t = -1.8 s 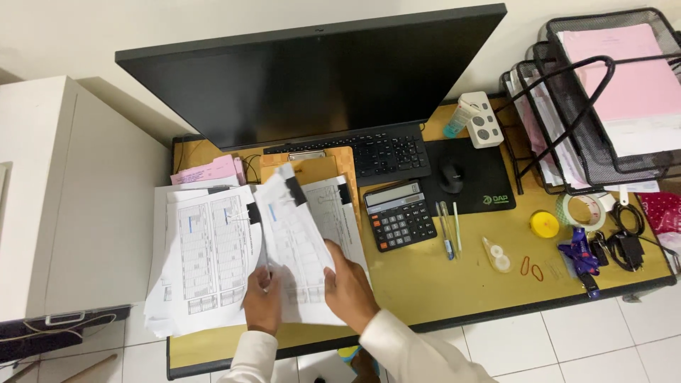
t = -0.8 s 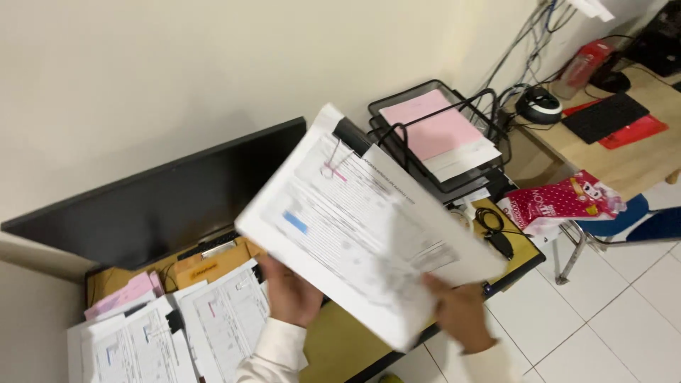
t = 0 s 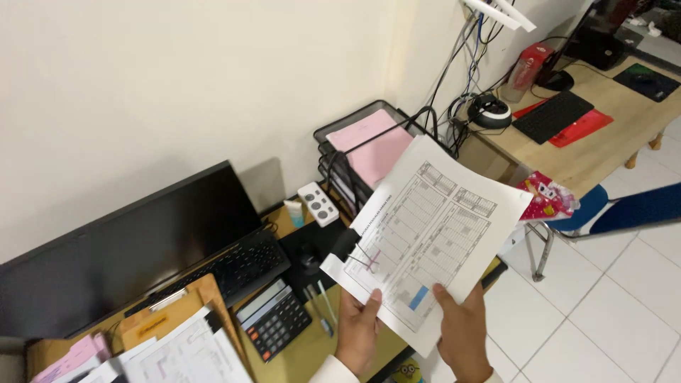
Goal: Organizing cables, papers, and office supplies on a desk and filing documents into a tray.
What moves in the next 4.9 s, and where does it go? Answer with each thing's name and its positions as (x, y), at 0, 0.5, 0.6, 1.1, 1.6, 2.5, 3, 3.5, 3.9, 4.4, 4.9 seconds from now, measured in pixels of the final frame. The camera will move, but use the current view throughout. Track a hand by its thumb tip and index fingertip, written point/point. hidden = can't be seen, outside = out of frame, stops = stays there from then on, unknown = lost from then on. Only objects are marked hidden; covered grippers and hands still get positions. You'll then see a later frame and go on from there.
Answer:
clipped paper stack with blue block and pink-handled clip: (431, 243) (427, 188) (418, 174) (381, 155) (383, 150) (383, 142) stops
clipped paper stack with pink highlight: (186, 356) (186, 356) (186, 356) (186, 356) (186, 356) (186, 356) (218, 376) (208, 381) (233, 376) outside (231, 364)
left hand: (378, 291)/(370, 275) (403, 199)/(401, 194) (400, 185)/(394, 180) (383, 173)/(368, 168) (391, 174)/(382, 167) outside outside outside outside outside outside
right hand: (440, 285)/(451, 269) (467, 181)/(456, 172) (454, 161)/(442, 152) (418, 137)/(417, 126) (419, 134)/(418, 115) (236, 342)/(236, 338) (253, 356)/(250, 333) (237, 367)/(232, 350) (224, 335)/(210, 333) (213, 347)/(220, 341) (270, 296)/(257, 282)

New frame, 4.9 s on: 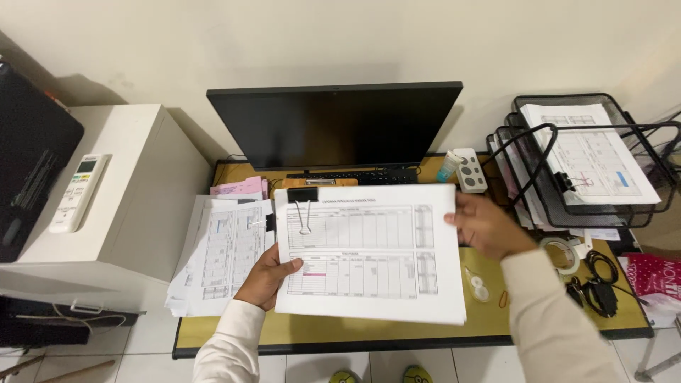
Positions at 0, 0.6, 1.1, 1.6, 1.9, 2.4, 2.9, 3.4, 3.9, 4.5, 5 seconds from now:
clipped paper stack with pink highlight: (368, 253) (515, 231) (654, 253) (628, 166) (604, 144) (589, 151) (591, 146) (580, 145) (575, 145) (587, 140) (587, 140)
left hand: (300, 262)/(307, 243) (450, 231)/(455, 214) (578, 169)/(589, 177) (603, 167)/(589, 162) (602, 167)/(581, 159) (583, 185)/(570, 177) (593, 177)/(574, 172) (610, 176)/(579, 169) (608, 178)/(577, 175) (545, 189)/(535, 179) (368, 270)/(367, 262)
right hand: (444, 219)/(429, 204) (630, 277)/(606, 251) outside (676, 198)/(654, 194) (638, 175)/(619, 173) (632, 187)/(611, 190) (649, 180)/(645, 187) (626, 177)/(636, 168) (624, 180)/(631, 168) (643, 162)/(641, 152) (465, 213)/(457, 205)

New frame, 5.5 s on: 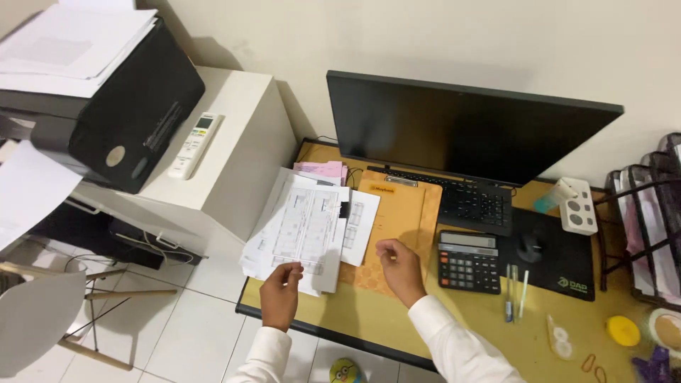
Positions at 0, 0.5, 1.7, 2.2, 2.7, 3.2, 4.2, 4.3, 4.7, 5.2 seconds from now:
paper stack with thin blue highlights: (305, 234) (308, 233) (400, 282) (413, 276) (408, 294) (417, 275) (395, 272) (391, 289) (404, 315) (375, 304)
black binder clip with silver handles: (344, 210) (345, 207) (368, 222) (372, 258) (367, 274) (412, 255) (410, 247) (414, 241) (419, 246) (406, 263)
left hand: (297, 271)/(300, 266) (291, 285)/(291, 266) (339, 250)/(343, 240) (348, 260)/(353, 250) (351, 275)/(353, 265) (365, 254)/(369, 246) (365, 247)/(366, 237) (370, 245)/(366, 235) (386, 261)/(382, 255) (372, 272)/(370, 268)
right hand: (383, 251)/(380, 246) (336, 261)/(342, 261) (449, 241)/(442, 240) (461, 307)/(461, 306) (457, 315)/(454, 302) (494, 256)/(477, 250) (414, 259)/(415, 253) (409, 260)/(414, 246) (395, 272)/(415, 222) (393, 272)/(400, 235)

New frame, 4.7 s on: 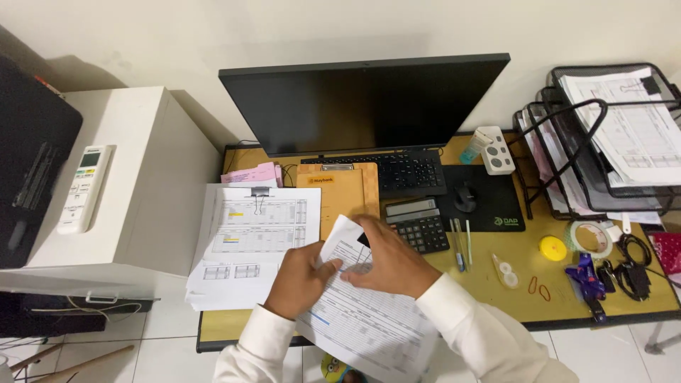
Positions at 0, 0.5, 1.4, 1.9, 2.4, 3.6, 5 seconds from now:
paper stack with thin blue highlights: (367, 314) (337, 311) (402, 307) (431, 292) (456, 318) (420, 335) (428, 336)
black binder clip with silver handles: (365, 240) (357, 260) (441, 236) (494, 212) (504, 214) stops
left hand: (337, 264)/(331, 259) (326, 280)/(323, 276) (381, 281)/(375, 274) (381, 305)/(379, 291) (417, 349)/(436, 321) (441, 332)/(414, 314) (419, 352)/(421, 348)
right hand: (348, 273)/(355, 216) (348, 271)/(345, 232) (462, 258)/(452, 238) (488, 223)/(496, 203) (466, 288)/(444, 287) (439, 344)/(429, 331) (445, 291)/(459, 300)

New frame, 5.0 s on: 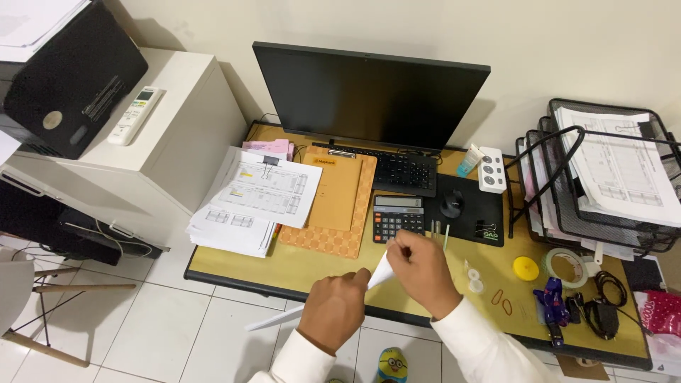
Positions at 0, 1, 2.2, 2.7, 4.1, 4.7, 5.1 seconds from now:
paper stack with thin blue highlights: (367, 279) (387, 256) (395, 254) (393, 254) (365, 252) (362, 257) (382, 251)
left hand: (356, 290)/(359, 286) (356, 251)/(349, 237) (362, 256)/(357, 244) (359, 260)/(356, 248) (339, 248)/(343, 247) (339, 251)/(342, 248) (343, 244)/(328, 227)
right hand: (390, 245)/(401, 257) (418, 259)/(417, 247) (419, 268)/(421, 260) (417, 269)/(417, 265) (426, 277)/(447, 216) (411, 266)/(414, 249) (425, 268)/(429, 258)

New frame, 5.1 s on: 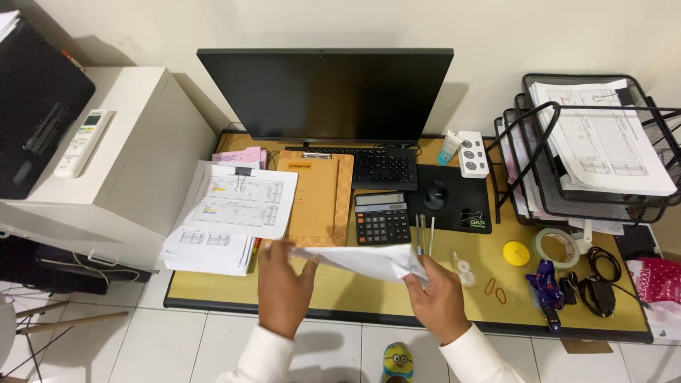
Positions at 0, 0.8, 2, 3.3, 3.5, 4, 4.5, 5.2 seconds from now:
paper stack with thin blue highlights: (356, 262) (343, 267) (367, 263) (367, 262) (364, 257) (338, 266) (341, 248) (339, 256)
black binder clip with silver handles: (471, 217) (471, 217) (471, 217) (471, 217) (471, 217) (471, 217) (465, 220) (440, 246)
left hand: (313, 260)/(295, 244) (380, 288)/(364, 279) (317, 260)/(317, 252) (318, 264)/(316, 258) (313, 262)/(310, 263) (283, 267)/(280, 258) (290, 251)/(282, 242) (285, 253)/(276, 243)
right hand: (405, 273)/(409, 262) (371, 294)/(375, 290) (418, 263)/(420, 259) (409, 266)/(407, 267) (408, 268)/(407, 265) (452, 234)/(453, 233) (468, 217)/(470, 221) (447, 253)/(442, 219)

